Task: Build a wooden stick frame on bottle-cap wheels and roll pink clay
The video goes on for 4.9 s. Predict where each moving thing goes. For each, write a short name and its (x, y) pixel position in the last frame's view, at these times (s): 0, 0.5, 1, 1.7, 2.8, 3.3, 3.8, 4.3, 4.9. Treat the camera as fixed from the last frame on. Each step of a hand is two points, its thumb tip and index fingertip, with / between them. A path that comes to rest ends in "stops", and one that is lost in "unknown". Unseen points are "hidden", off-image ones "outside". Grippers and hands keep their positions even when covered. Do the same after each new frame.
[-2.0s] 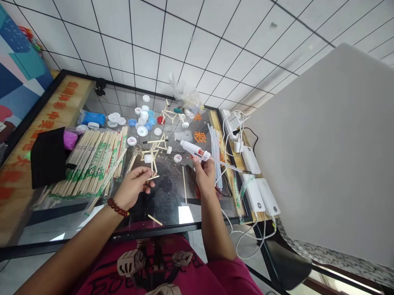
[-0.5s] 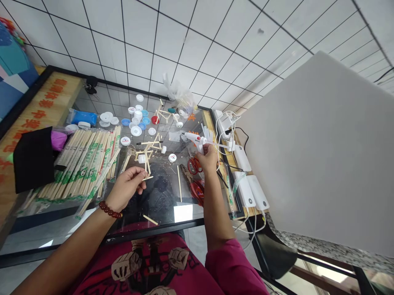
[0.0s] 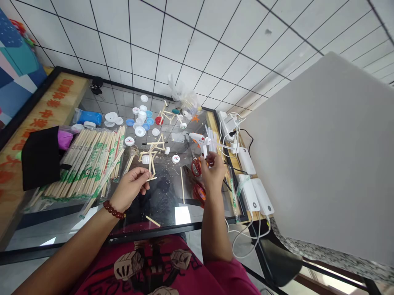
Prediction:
wooden stick frame with black-tipped handlebar: (150, 158) (149, 157) (147, 159) (152, 157) (158, 159) (162, 156) (163, 154) stops
left hand: (155, 172)/(150, 176) (155, 173)/(151, 177) (156, 174)/(151, 178) (151, 175)/(149, 176) (146, 176)/(149, 176) (145, 174)/(146, 169) (153, 173)/(156, 168) (149, 171)/(152, 170) (148, 169)/(151, 169)
right hand: (199, 158)/(203, 152) (153, 175)/(154, 172) (153, 175)/(150, 179) (152, 176)/(149, 176) (148, 177)/(143, 178) (155, 173)/(152, 174) (157, 171)/(152, 171) (154, 167)/(149, 162) (153, 167)/(147, 165)

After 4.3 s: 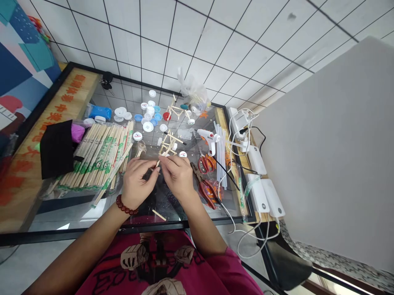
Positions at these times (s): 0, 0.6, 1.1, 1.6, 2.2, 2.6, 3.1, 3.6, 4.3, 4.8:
left hand: (157, 167)/(159, 165) (155, 164)/(159, 165) (156, 165)/(158, 166) (156, 165)/(158, 166) (157, 169)/(160, 164) (155, 166)/(159, 166) (155, 167)/(159, 169) (156, 166)/(159, 165) (167, 163)/(169, 159) (169, 164)/(168, 163)
right hand: (162, 162)/(156, 158) (160, 163)/(154, 160) (161, 162)/(154, 160) (163, 162)/(154, 161) (163, 162)/(155, 161) (162, 162)/(154, 161) (163, 163)/(154, 162) (172, 165)/(168, 164) (172, 162)/(170, 162) (181, 157)/(179, 158)

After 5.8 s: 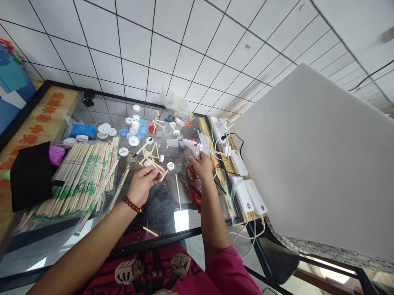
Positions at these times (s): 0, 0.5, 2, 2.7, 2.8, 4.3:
white hot glue gun: (193, 147) (193, 146) (202, 146) (179, 167) (177, 167) (175, 168)
wooden stick frame with black-tipped handlebar: (150, 161) (149, 169) (155, 174) (129, 163) stops
left hand: (163, 168)/(162, 171) (161, 178)/(160, 177) (154, 172)/(157, 168) (127, 151)/(125, 154) stops
right hand: (190, 157)/(196, 154) (189, 152)/(192, 152) (195, 151)/(195, 146) (175, 174)/(170, 172) (174, 175)/(169, 172) (171, 175)/(169, 172)

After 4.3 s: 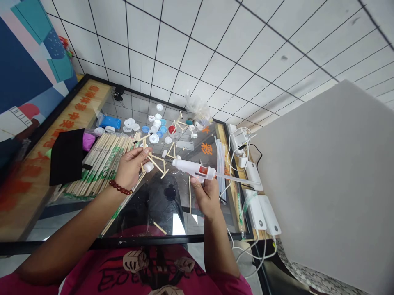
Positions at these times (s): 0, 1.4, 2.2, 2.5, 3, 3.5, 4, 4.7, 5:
white hot glue gun: (195, 170) (195, 170) (209, 166) (218, 150) (209, 149) stops
wooden stick frame with black-tipped handlebar: (151, 161) (151, 160) (149, 158) (154, 161) (163, 167) (164, 169) (154, 158) (158, 165) (163, 167)
stick fork with white bottle-cap wheel: (172, 152) (172, 152) (172, 152) (172, 152) (172, 152) (172, 152) (170, 151) (185, 182) (181, 185)
left hand: (153, 149)/(149, 150) (152, 149)/(148, 150) (150, 150)/(146, 148) (154, 156)/(150, 151) (164, 164)/(161, 160) (164, 168)/(161, 165) (152, 156)/(147, 152) (157, 160)/(155, 157) (162, 162)/(161, 159)
right hand: (190, 177)/(187, 173) (191, 177)/(186, 172) (201, 174)/(199, 169) (211, 156)/(209, 153) (206, 155)/(207, 151) (211, 167)/(211, 162) (170, 148)/(173, 151) (185, 175)/(181, 177) (180, 177)/(176, 179)

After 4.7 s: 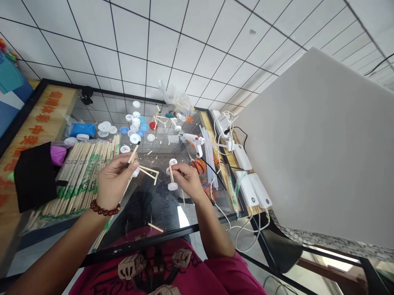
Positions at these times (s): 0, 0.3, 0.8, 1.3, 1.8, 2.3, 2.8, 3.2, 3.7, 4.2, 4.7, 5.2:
wooden stick frame with black-tipped handlebar: (140, 167) (146, 168) (146, 168) (146, 168) (148, 170) (146, 168) (147, 169) stops
stick fork with white bottle-cap wheel: (172, 179) (168, 182) (166, 180) (167, 179) (171, 182) (166, 185) (169, 185) (166, 186) (165, 186) (162, 185) (164, 184) (166, 184)
left hand: (138, 162)/(135, 159) (145, 163)/(143, 160) (144, 163)/(142, 160) (143, 163)/(141, 161) (147, 167)/(144, 162) (144, 165)/(142, 162) (144, 165)/(142, 163) (146, 166)/(145, 164) (147, 167)/(145, 165) (146, 166)/(144, 164) (145, 166)/(143, 165) (148, 169)/(145, 163)
right hand: (171, 171)/(168, 173) (167, 174)/(164, 177) (166, 172)/(163, 174) (168, 172)/(163, 173) (173, 174)/(168, 176) (171, 178)/(169, 177) (173, 181)/(166, 184) (171, 182)/(164, 184) (171, 182)/(164, 185) (164, 187)/(166, 187) (165, 184)/(165, 184) (166, 183)/(165, 183)

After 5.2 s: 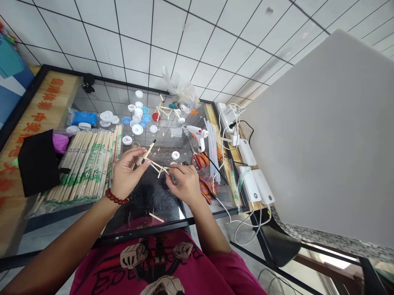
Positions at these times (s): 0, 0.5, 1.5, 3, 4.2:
wooden stick frame with black-tipped handlebar: (150, 162) (149, 161) (149, 162) (142, 162) (141, 162)
stick fork with white bottle-cap wheel: (168, 175) (167, 173) (167, 176) (169, 178) (159, 180)
left hand: (150, 160)/(147, 154) (148, 160)/(145, 153) (157, 171)/(160, 161) (155, 169)/(156, 163) (154, 168)/(155, 164)
right hand: (168, 175)/(167, 175) (168, 173)/(166, 175) (167, 175)/(165, 177) (171, 176)/(169, 178) (161, 178)/(160, 181)

